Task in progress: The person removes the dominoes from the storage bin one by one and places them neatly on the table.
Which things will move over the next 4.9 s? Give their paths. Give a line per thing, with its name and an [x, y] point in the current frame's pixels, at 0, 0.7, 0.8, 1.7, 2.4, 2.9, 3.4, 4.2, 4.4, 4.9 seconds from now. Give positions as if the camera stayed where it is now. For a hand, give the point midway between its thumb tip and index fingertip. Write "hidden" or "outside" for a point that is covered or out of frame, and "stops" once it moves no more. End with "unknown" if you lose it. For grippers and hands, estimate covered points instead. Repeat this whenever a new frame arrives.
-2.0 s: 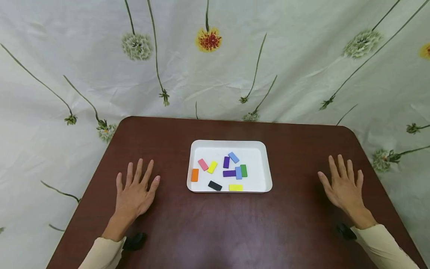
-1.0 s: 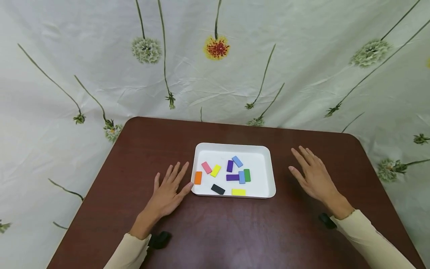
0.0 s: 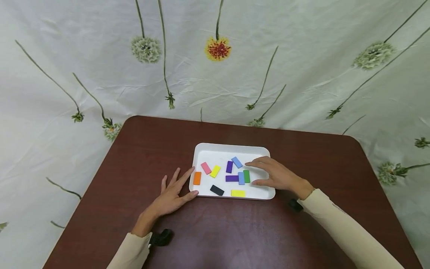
green domino: [247, 176] [247, 178] [247, 178] [257, 168] [277, 159] [286, 160] stops
right hand: [241, 174] [238, 179] [238, 179] [248, 169] [269, 161] [277, 161] [277, 162] [277, 163] [277, 163] [273, 158]

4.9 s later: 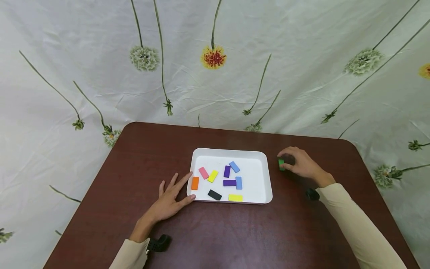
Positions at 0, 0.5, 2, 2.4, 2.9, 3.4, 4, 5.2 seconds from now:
light blue domino: [234, 167] [234, 167] [234, 167] [235, 168] [236, 169] [239, 165] [255, 159] [289, 165]
right hand: [270, 162] [260, 157] [228, 169] [226, 170] [225, 172] [229, 168] [245, 161] [279, 164]

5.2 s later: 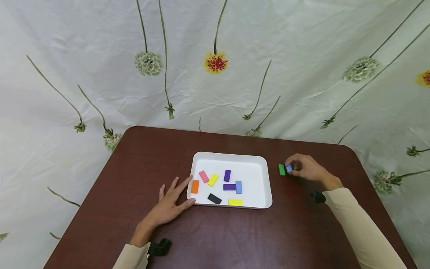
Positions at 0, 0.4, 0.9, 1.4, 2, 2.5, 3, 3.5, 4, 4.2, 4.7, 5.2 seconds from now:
purple domino: [227, 176] [227, 176] [227, 176] [227, 176] [227, 176] [227, 176] [227, 176] [227, 176] [227, 176] [227, 176] [229, 176] [232, 168]
right hand: [279, 169] [281, 172] [281, 172] [282, 173] [276, 165] [256, 162] [235, 165] [222, 172] [218, 177] [217, 178] [218, 179] [222, 172]

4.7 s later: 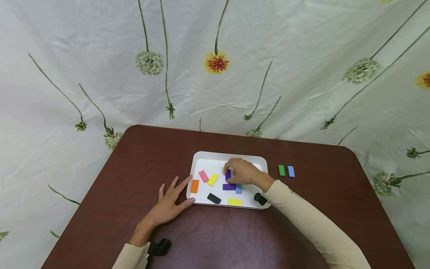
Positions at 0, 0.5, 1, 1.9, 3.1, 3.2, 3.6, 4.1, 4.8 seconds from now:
purple domino: [228, 176] [232, 168] [246, 161] [290, 164] [301, 173] stops
right hand: [218, 178] [222, 171] [236, 163] [280, 165] [290, 175] [290, 175] [291, 175] [292, 175] [281, 169]

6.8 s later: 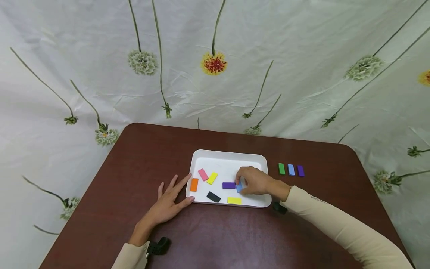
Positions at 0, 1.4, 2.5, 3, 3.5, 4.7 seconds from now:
light blue domino: [240, 186] [285, 163] [309, 171] [309, 172] [310, 172] hidden
right hand: [231, 188] [277, 166] [300, 173] [300, 174] [301, 175] [280, 162]

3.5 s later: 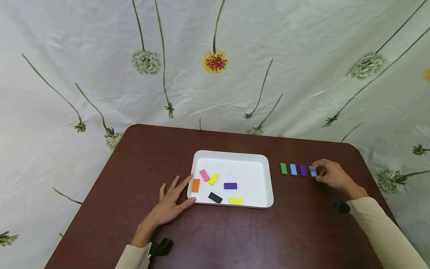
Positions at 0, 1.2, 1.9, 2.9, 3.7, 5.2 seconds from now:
right hand: [304, 174] [283, 161] [240, 172] [223, 186] [223, 187] [226, 187]

